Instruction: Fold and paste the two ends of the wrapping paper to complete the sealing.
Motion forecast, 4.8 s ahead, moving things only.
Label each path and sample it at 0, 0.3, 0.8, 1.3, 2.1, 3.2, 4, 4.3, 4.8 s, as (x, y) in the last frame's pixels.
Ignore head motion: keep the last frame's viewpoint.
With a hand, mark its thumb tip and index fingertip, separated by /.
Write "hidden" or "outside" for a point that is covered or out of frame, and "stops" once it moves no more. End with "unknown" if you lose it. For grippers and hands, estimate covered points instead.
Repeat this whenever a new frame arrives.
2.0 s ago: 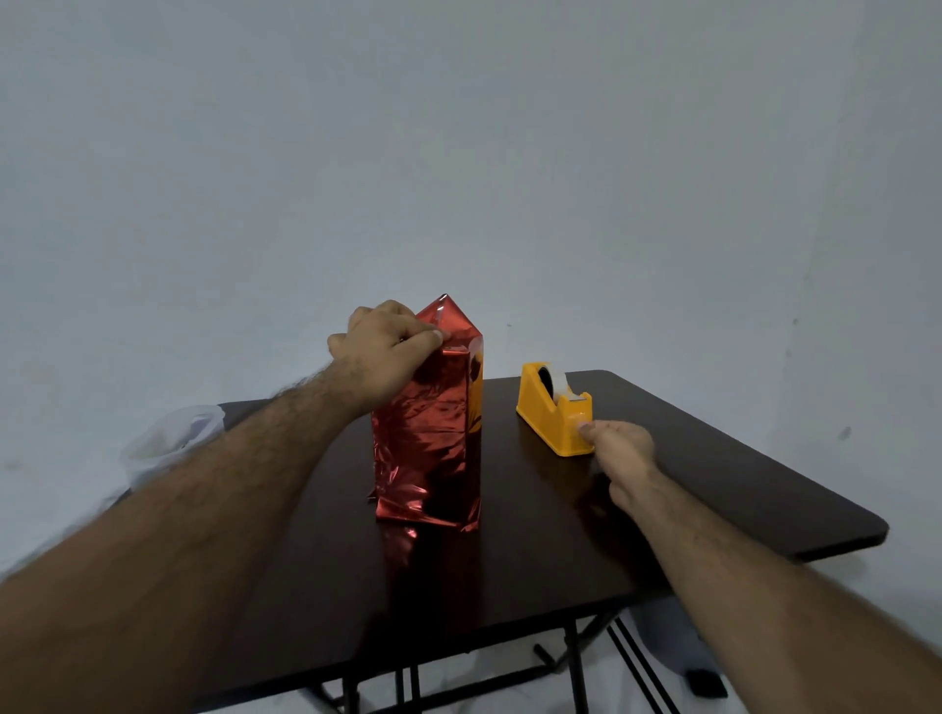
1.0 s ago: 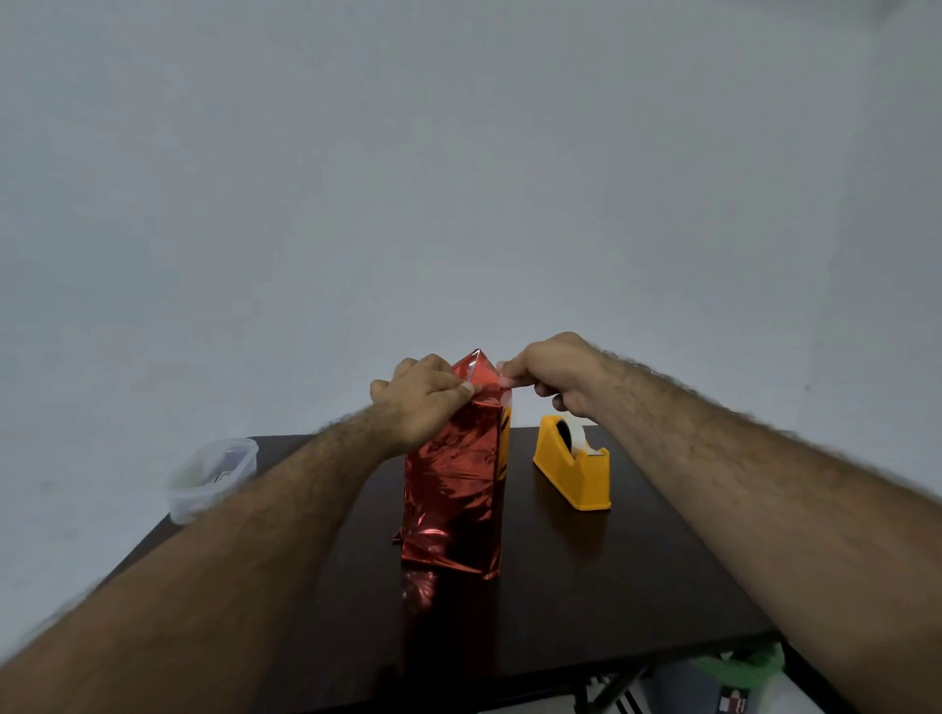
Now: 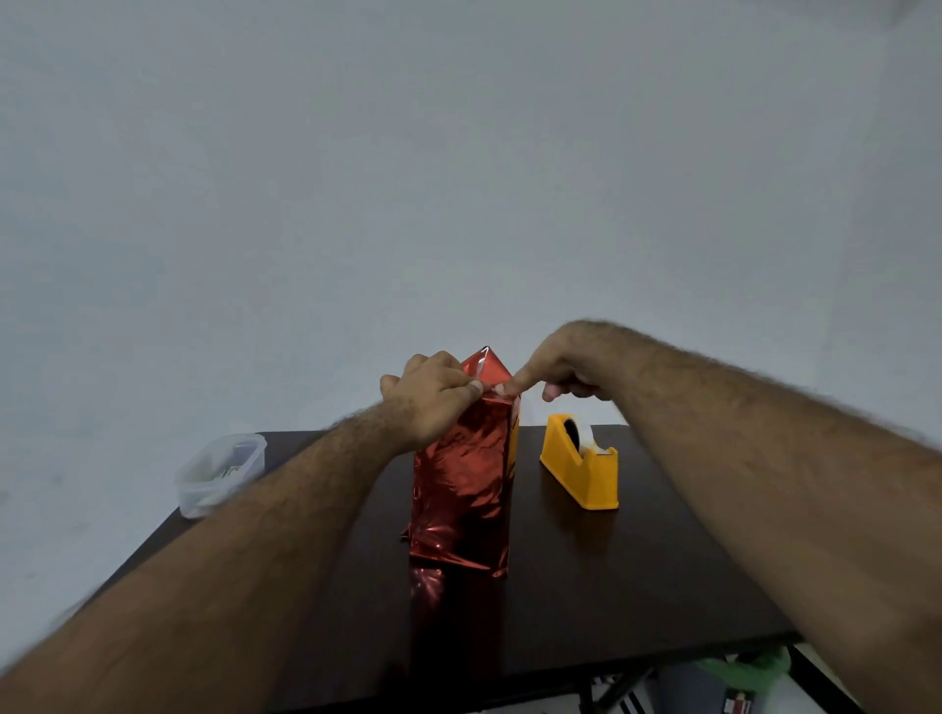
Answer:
box wrapped in red foil paper: (464, 474) (465, 473) (466, 471) (465, 472) (464, 472) (476, 467) (499, 442) stops
left hand: (474, 373)/(484, 389) (476, 372)/(483, 392) (476, 373)/(487, 383) (477, 372)/(489, 381) (474, 372)/(485, 383) (462, 418)/(460, 373) (587, 441)/(578, 447) (591, 447)/(593, 453) (594, 444)/(601, 436)
right hand: (497, 388)/(543, 387) (512, 383)/(544, 445) (518, 397)/(508, 386) (529, 397)/(514, 398) (480, 415)/(497, 379) (582, 469)/(622, 434) (595, 486)/(611, 474) stops

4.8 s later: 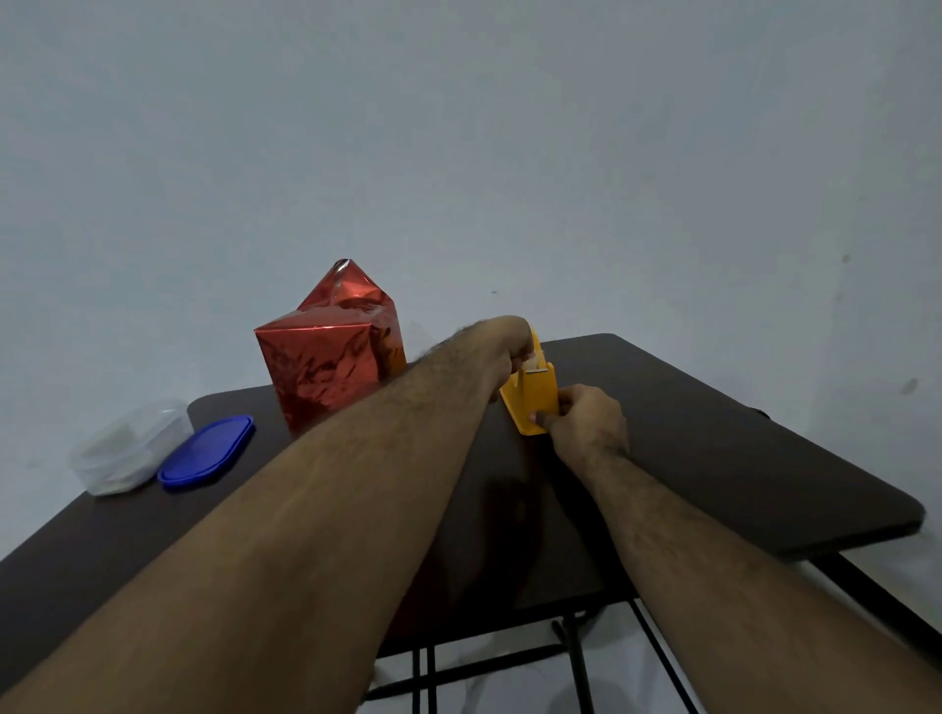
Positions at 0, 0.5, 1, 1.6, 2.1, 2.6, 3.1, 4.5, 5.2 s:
box wrapped in red foil paper: (333, 368) (333, 368) (333, 368) (333, 368) (298, 410) (303, 416) (289, 414) (301, 417) (287, 415)
piece of clear tape: hidden hidden (545, 377) (422, 242) (274, 302) (290, 312) (296, 321) (317, 319) hidden
left hand: (521, 363)/(520, 352) (528, 388)/(526, 387) (549, 384)/(528, 383) (419, 243)/(413, 247) (253, 309)/(261, 309) (279, 317)/(280, 318) (289, 321)/(285, 322) (314, 308)/(282, 325) (279, 276)/(286, 297)
right hand: (533, 411)/(560, 396) (536, 413)/(556, 399) (570, 409)/(560, 393) (501, 297)/(503, 283) (304, 312)/(355, 314) (311, 313)/(347, 319) (306, 310)/(340, 316) (314, 309)/(353, 319) (316, 250)/(346, 299)

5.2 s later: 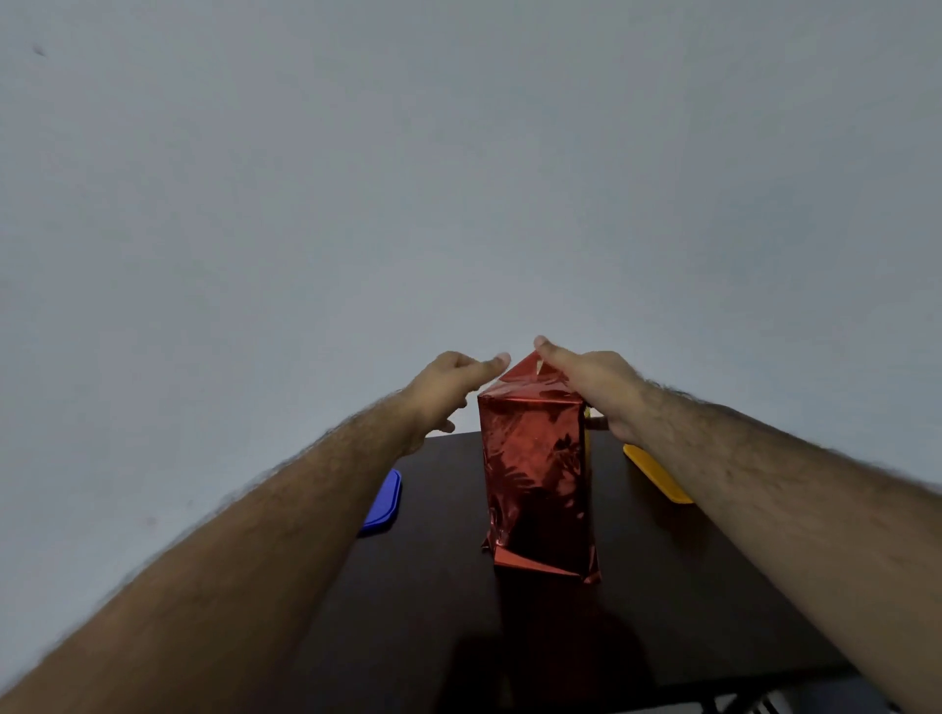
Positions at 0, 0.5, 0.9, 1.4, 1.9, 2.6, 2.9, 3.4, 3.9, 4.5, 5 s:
left hand: (507, 357)/(482, 371) (536, 438)/(485, 380) (532, 402)/(509, 391) (506, 376)/(508, 362) (507, 391)/(508, 387) (512, 369)/(524, 352) (520, 381)/(538, 382) (522, 390)/(526, 385) stops
right hand: (535, 337)/(542, 375) (557, 359)/(547, 392) (564, 371)/(551, 374) (541, 368)/(540, 349) (538, 400)/(536, 380) (560, 417)/(533, 385) (570, 400)/(541, 385) (564, 397)/(542, 390) (584, 382)/(566, 353) (691, 423)/(708, 433) (685, 432)/(694, 434)

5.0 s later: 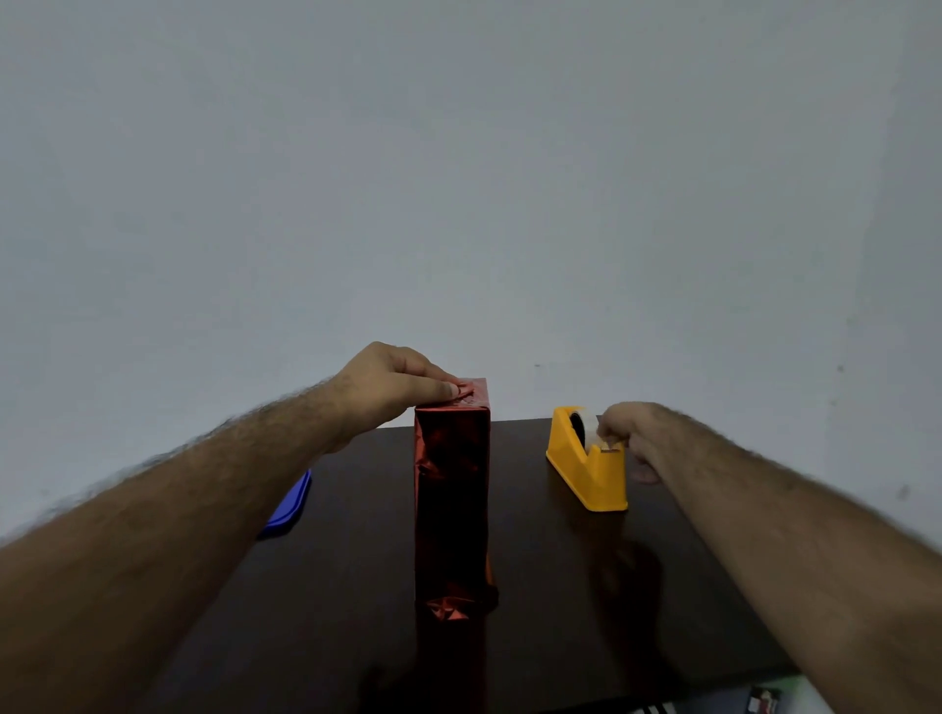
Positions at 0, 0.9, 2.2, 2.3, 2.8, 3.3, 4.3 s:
piece of clear tape: hidden (625, 488) (468, 387) (468, 389) (475, 393) (470, 393) hidden
left hand: (451, 387)/(452, 387) (447, 387)/(448, 389) (460, 391)/(462, 389) (460, 391)/(463, 389) (473, 390)/(473, 392) (448, 392)/(451, 390) (453, 390)/(453, 393)
right hand: (605, 441)/(613, 443) (614, 500)/(632, 499) (481, 388)/(476, 380) (481, 391)/(477, 383) (477, 369)/(503, 371) (489, 345)/(508, 379) (471, 372)/(484, 382)

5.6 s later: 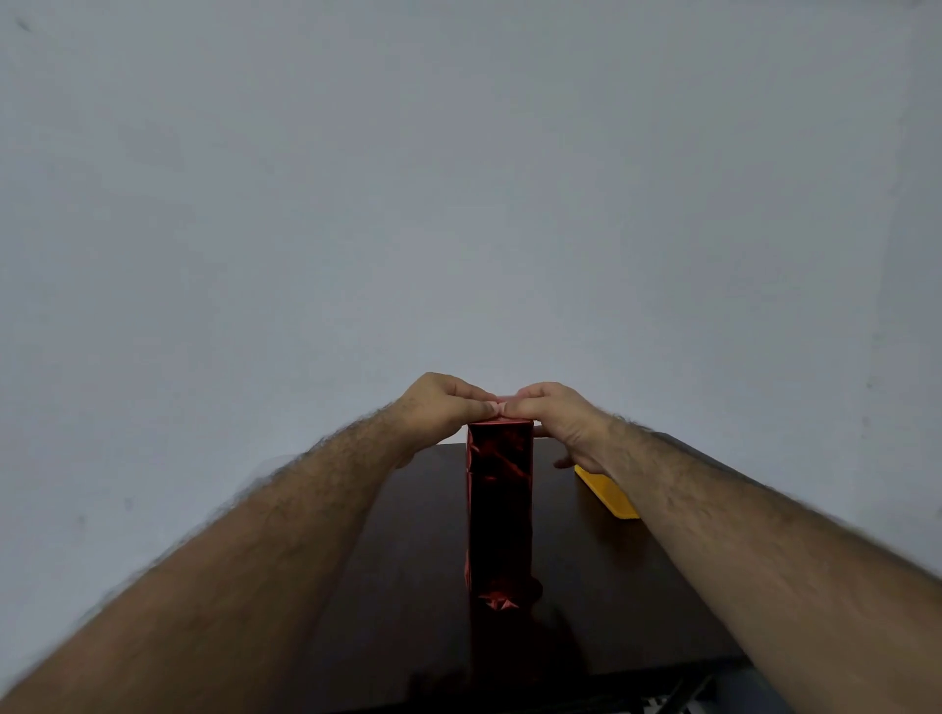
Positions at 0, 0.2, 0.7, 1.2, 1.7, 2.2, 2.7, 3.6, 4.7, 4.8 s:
box wrapped in red foil paper: (500, 505) (503, 501) (509, 504) (508, 468) (481, 458) (500, 448) (503, 450) (518, 440) (501, 438) (503, 439)
left hand: (495, 403)/(497, 401) (485, 381)/(496, 385) (535, 446)/(485, 381) (516, 509)/(488, 395) (468, 505)/(470, 408) (495, 447)/(470, 406) (500, 444)/(470, 400) (512, 421)/(456, 326) (491, 428)/(442, 339) (495, 430)/(445, 336)
right hand: (489, 405)/(505, 404) (506, 398)/(515, 390) (490, 386)/(500, 391) (534, 401)/(556, 397) (537, 517)/(535, 486) (527, 444)/(519, 448) (461, 373)/(467, 372) (477, 358)/(475, 318) (520, 322)/(523, 347) (511, 351)/(519, 363)

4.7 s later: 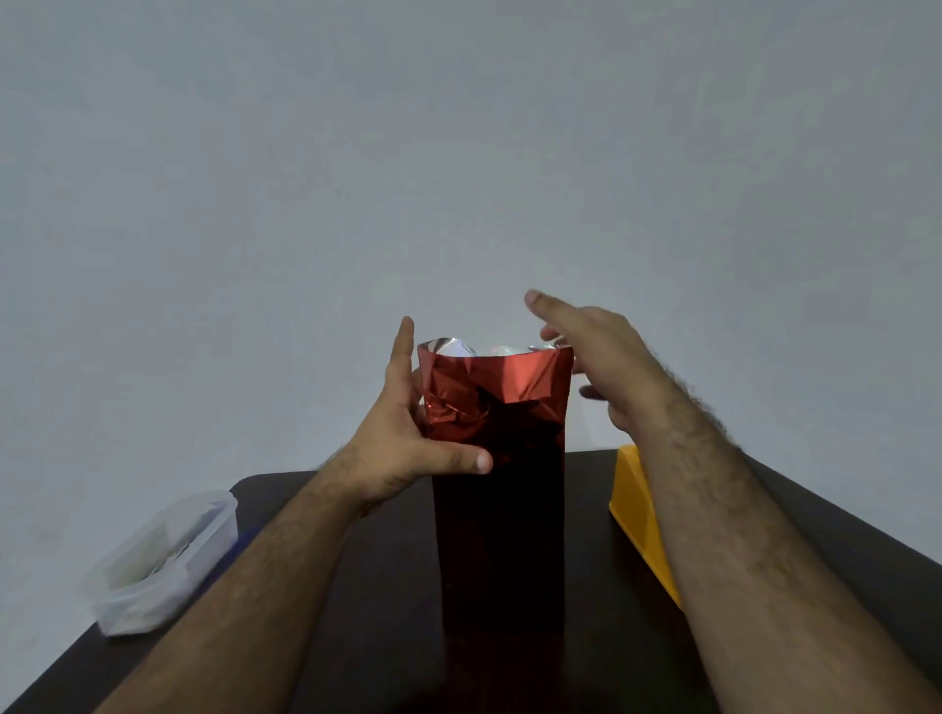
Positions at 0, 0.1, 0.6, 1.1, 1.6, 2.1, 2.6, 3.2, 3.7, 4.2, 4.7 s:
box wrapped in red foil paper: (499, 487) (502, 491) (501, 491) (504, 495) (515, 488) (521, 481) (520, 481) (524, 494) (518, 497) (525, 504) (525, 498)
left hand: (482, 473)/(409, 327) (488, 479)/(412, 323) (480, 450)/(410, 312) (484, 461)/(415, 323) (485, 460)/(418, 323) (483, 412)/(419, 331) (457, 386)/(449, 399) (473, 387)/(476, 391) (480, 384)/(485, 378) (491, 387)/(498, 374) (493, 392)/(504, 383)
right hand: (528, 299)/(535, 338) (514, 347)/(529, 363) (521, 363)/(531, 355) (541, 370)/(527, 342) (519, 336)/(532, 310) (504, 323)/(510, 319) (511, 299)/(509, 306) (555, 374)/(545, 386) (555, 364)/(526, 389) (496, 372)/(513, 374) (606, 358)/(598, 359)

